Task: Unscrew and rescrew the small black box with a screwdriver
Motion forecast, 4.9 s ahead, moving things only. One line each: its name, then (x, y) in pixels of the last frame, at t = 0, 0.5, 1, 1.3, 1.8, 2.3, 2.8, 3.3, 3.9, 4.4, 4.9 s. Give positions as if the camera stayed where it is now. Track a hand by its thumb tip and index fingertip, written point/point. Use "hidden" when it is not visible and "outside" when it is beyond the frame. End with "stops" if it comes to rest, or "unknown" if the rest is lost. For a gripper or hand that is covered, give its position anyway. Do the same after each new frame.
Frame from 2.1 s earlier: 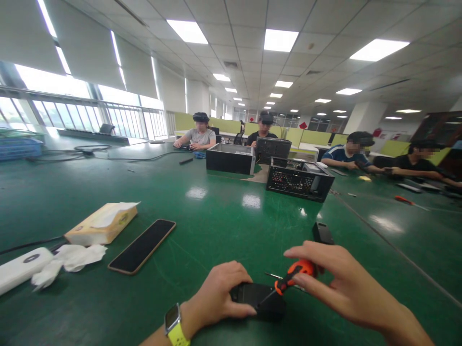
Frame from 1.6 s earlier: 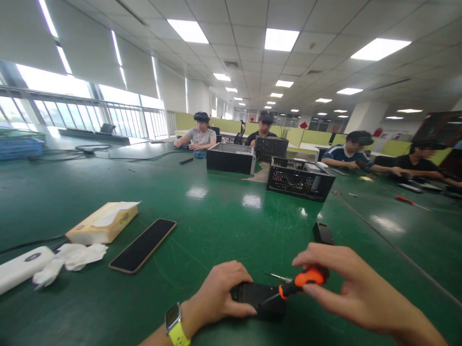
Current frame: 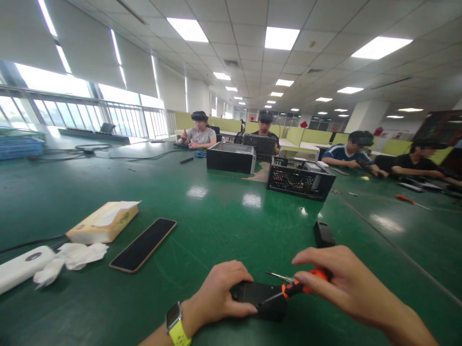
orange and black screwdriver: (292, 287) (286, 281) (287, 280) (284, 278) (287, 282) (290, 285) (290, 286) (290, 287) (289, 282) stops
right hand: (298, 277)/(294, 271) (301, 279)/(289, 265) (302, 279)/(289, 260) (301, 277)/(290, 260) (300, 280)/(290, 263) (300, 282)/(290, 265) (296, 288)/(318, 289) (299, 276)/(333, 293) (304, 273)/(313, 282) (304, 276)/(300, 274) (307, 277)/(303, 274)

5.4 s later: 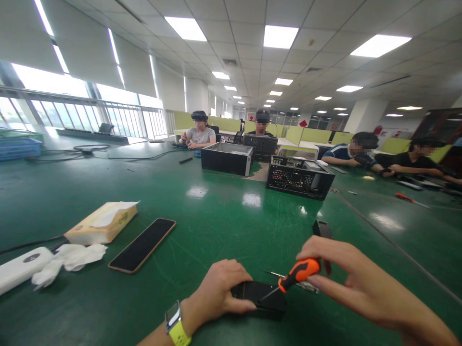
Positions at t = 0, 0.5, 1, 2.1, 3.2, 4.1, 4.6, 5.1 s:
orange and black screwdriver: (289, 282) (291, 281) (292, 284) (294, 288) (290, 279) (293, 284) (301, 270) (296, 264)
right hand: (308, 279)/(303, 273) (310, 277)/(301, 270) (309, 285)/(310, 280) (299, 275)/(333, 291) (306, 275)/(304, 274) (301, 276)/(322, 285) (308, 249)/(322, 266) (311, 273)/(309, 268)

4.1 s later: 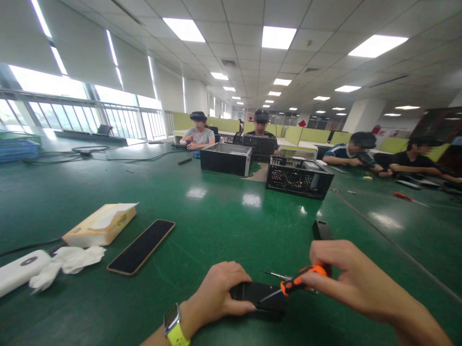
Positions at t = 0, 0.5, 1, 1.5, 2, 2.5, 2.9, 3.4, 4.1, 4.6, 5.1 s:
orange and black screwdriver: (291, 284) (298, 271) (295, 264) (291, 242) stops
clear tester screwdriver: (290, 279) (290, 279) (290, 279) (308, 320) (297, 312) (298, 291) (295, 292) (293, 291) (309, 283) stops
left hand: (260, 314)/(253, 287) (259, 314)/(253, 287) (259, 313)/(253, 287) (261, 309)/(254, 287) (260, 306)/(254, 287) (257, 301)/(252, 285) (254, 302)/(251, 286) (252, 299)/(261, 279) (252, 303)/(257, 281) (252, 304)/(258, 286) (255, 312)/(255, 287)
right hand: (301, 276)/(322, 285) (308, 249)/(322, 266) (311, 273)/(309, 268) (311, 313)/(313, 316) (304, 307)/(305, 316) (301, 290)/(302, 299) (297, 297)/(293, 296) (294, 297)/(293, 301) (322, 292)/(314, 290) (265, 303)/(264, 283) (269, 306)/(269, 284)

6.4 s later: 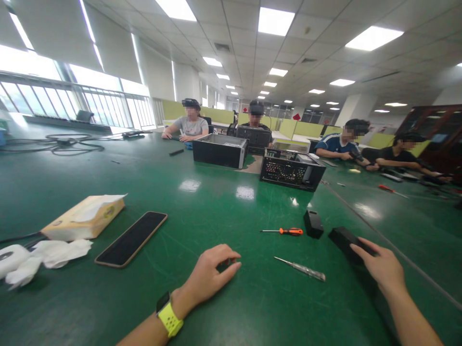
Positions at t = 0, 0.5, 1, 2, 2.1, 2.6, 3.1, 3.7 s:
small black box: (313, 224) (313, 224) (313, 224) (316, 224) (316, 221) (246, 281) (247, 281) (250, 276)
orange and black screwdriver: (282, 231) (282, 231) (282, 231) (282, 231) (282, 231) (282, 231) (287, 233) (291, 229)
left hand: (239, 263)/(242, 262) (240, 265)/(242, 265) (239, 265)/(242, 266) (240, 265)/(242, 267) (240, 266)/(243, 265) (250, 297)/(250, 269) (253, 295)/(252, 269) (253, 285)/(253, 265)
right hand: (353, 241)/(359, 240) (353, 241)/(357, 238) (351, 241)/(356, 238) (312, 225)/(322, 225) (315, 226)/(321, 224) (273, 259)/(269, 241) (290, 237)/(286, 231) (288, 233)/(291, 228)

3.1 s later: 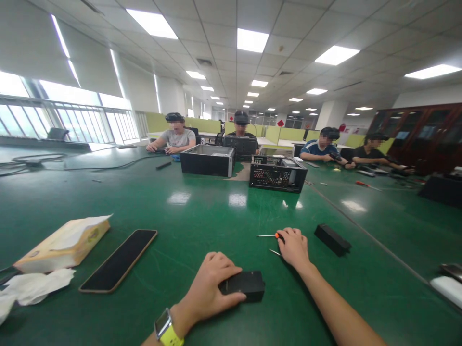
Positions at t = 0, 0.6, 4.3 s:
left hand: (248, 299)/(245, 274) (247, 289)/(246, 270) (209, 236)/(206, 244)

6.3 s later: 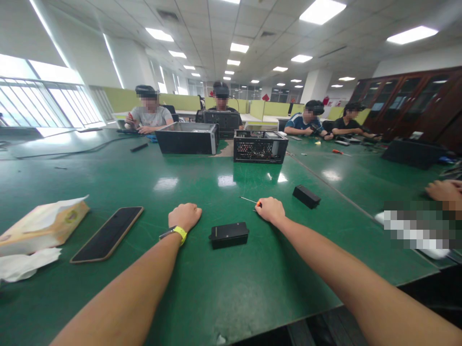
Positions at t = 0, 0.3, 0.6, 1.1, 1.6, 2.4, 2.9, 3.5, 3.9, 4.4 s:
orange and black screwdriver: hidden hidden (258, 201) (260, 201) (260, 202) (260, 203) (259, 201) (260, 199) (259, 193) (266, 194)
left hand: (198, 211)/(196, 216) (198, 211)/(197, 216) (197, 207)/(193, 218) (216, 210)/(216, 214) (235, 240)/(234, 227) (228, 238)/(227, 229) (229, 237)/(228, 228) (230, 236)/(228, 226) (233, 242)/(229, 226) (231, 239)/(229, 226)

